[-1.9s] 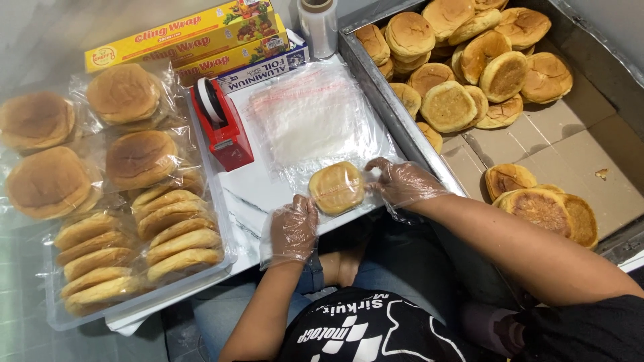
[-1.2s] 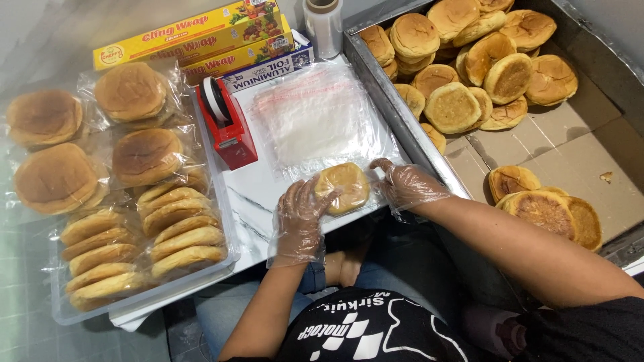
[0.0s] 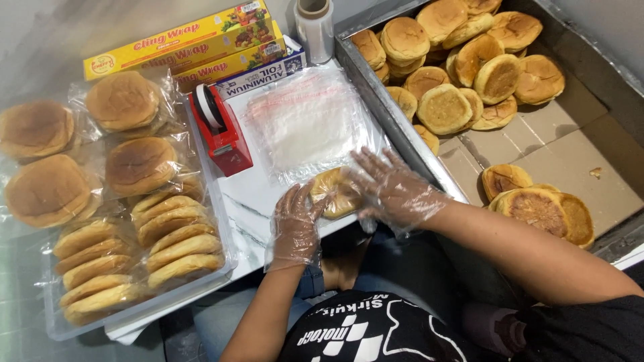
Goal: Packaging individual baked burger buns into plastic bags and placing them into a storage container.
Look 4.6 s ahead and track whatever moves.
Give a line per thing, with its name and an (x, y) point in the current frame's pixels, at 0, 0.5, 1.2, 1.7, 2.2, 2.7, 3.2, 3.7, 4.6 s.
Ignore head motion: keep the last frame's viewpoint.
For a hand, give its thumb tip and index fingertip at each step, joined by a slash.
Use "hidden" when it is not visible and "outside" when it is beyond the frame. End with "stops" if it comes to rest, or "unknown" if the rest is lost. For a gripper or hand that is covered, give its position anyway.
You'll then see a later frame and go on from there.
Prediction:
burger bun in clear bag: (335, 193) (332, 194) (332, 194) (336, 168) (327, 207) (311, 217) (332, 228) (325, 223) (124, 173)
left hand: (305, 217)/(332, 197) (300, 221)/(330, 201) (308, 213)/(326, 194) (300, 211)/(282, 174) (330, 207)/(326, 191) (319, 214)/(312, 205) (336, 229)/(333, 215) (334, 221)/(324, 208) (110, 194)/(132, 181)
right hand: (358, 222)/(345, 173) (352, 232)/(322, 187) (344, 219)/(324, 183) (344, 206)/(330, 183) (345, 223)/(331, 212) (327, 209)/(312, 183) (343, 167)/(316, 164) (330, 193)/(315, 165) (336, 147)/(337, 142)

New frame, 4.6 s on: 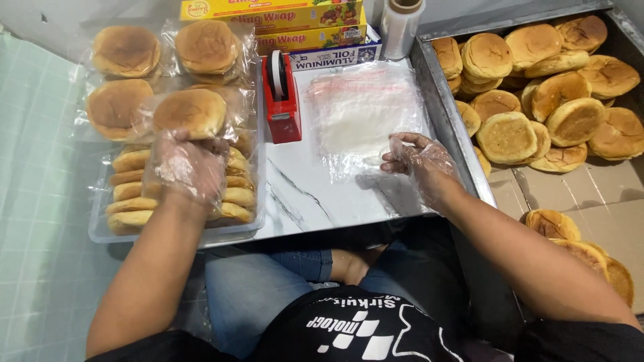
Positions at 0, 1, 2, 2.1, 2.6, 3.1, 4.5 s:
burger bun in clear bag: (189, 114) (218, 97) stops
clear plastic bag: hidden hidden (371, 118) (371, 118) (370, 120) (381, 123) (390, 170)
left hand: (177, 127)/(197, 121) (272, 145)/(255, 110) (378, 150)/(369, 132) (378, 147)/(370, 133) (368, 141)/(363, 137) (379, 127)/(376, 122) (392, 144)/(390, 143)
right hand: (393, 142)/(393, 138) (390, 150)/(390, 143) (424, 126)/(422, 121) (424, 124)/(423, 120) (433, 121)/(432, 116) (458, 105)/(418, 115) (403, 183)/(412, 156)

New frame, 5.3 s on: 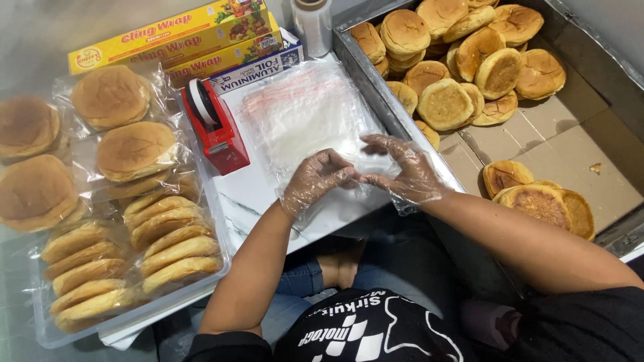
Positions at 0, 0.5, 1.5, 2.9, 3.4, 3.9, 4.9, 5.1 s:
clear plastic bag: (342, 186) (344, 194) (353, 148) (341, 163) (344, 163) (320, 152) (326, 151) (327, 149)
left hand: (356, 171)/(351, 167) (357, 164)/(353, 159) (382, 187)/(373, 145) (347, 169)/(369, 151) (357, 179)/(365, 153) (302, 151)/(300, 124) (319, 149)/(321, 125) (318, 150)/(320, 123)
right hand: (360, 172)/(363, 145) (362, 183)/(350, 152) (400, 145)/(388, 128) (360, 207)/(350, 170) (349, 210)/(343, 182) (421, 131)/(418, 110) (515, 170)/(510, 164) (515, 168)/(507, 162)

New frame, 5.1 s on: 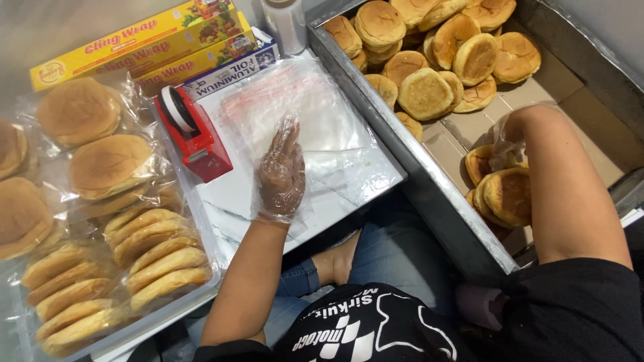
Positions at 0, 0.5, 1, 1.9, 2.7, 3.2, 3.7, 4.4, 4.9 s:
golden burger bun: (488, 164) (469, 123) (391, 142) (346, 145) (333, 139) (334, 140) (331, 150) (298, 139) (325, 148)
clear plastic bag: (307, 149) (302, 150) (304, 149) (313, 156) (332, 158) (339, 149) (338, 159) (306, 140) (326, 150)
left hand: (298, 151)/(297, 123) (295, 147)/(294, 123) (297, 149)/(298, 122) (320, 161)/(327, 130) (361, 186)/(370, 160) (289, 141)/(246, 112) (311, 141)/(311, 131) (291, 135)/(289, 126) (317, 147)/(313, 134)
right hand: (497, 153)/(490, 147) (479, 135)/(475, 113) (396, 130)/(394, 114) (374, 160)/(365, 130) (353, 164)/(348, 134) (354, 168)/(353, 108) (344, 146)/(351, 115) (388, 129)/(385, 104) (367, 150)/(355, 135)

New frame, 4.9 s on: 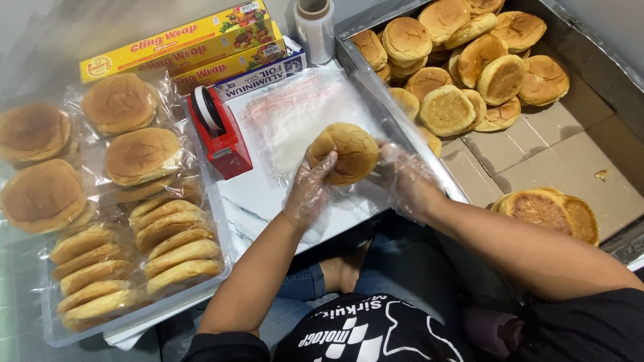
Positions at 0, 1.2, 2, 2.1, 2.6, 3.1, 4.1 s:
golden burger bun: (343, 154) (342, 170) (333, 183) (334, 184) (335, 185) (336, 196) (349, 180)
clear plastic bag: (343, 156) (342, 161) (333, 174) (334, 176) (335, 180) (336, 191) (349, 184)
left hand: (335, 152)/(332, 139) (306, 142)/(322, 152) (294, 155)/(297, 147) (297, 156)/(304, 156) (301, 164)/(305, 176) (314, 168)/(314, 185) (331, 152)/(329, 160)
right hand: (383, 159)/(373, 143) (372, 157)/(372, 155) (376, 175)/(374, 182) (371, 170)/(370, 179) (372, 162)/(368, 167) (344, 223)/(336, 179) (359, 175)/(359, 153)

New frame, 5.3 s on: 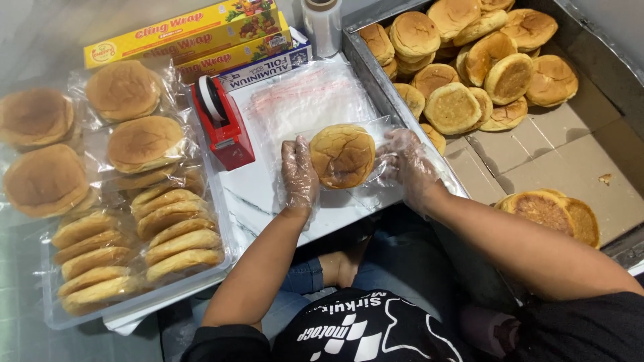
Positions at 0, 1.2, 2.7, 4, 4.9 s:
golden burger bun: (342, 156) (24, 237) (13, 171) stops
clear plastic bag: (346, 157) (22, 239) (13, 176) stops
left hand: (302, 138)/(311, 151) (5, 246)/outside (263, 258)/(208, 235) (280, 216)/(254, 192) (286, 227)/(258, 200)
right hand: (399, 148)/(393, 144) (362, 171)/(362, 176) (356, 173)/(356, 168) (274, 180)/(265, 144) (284, 214)/(290, 181)

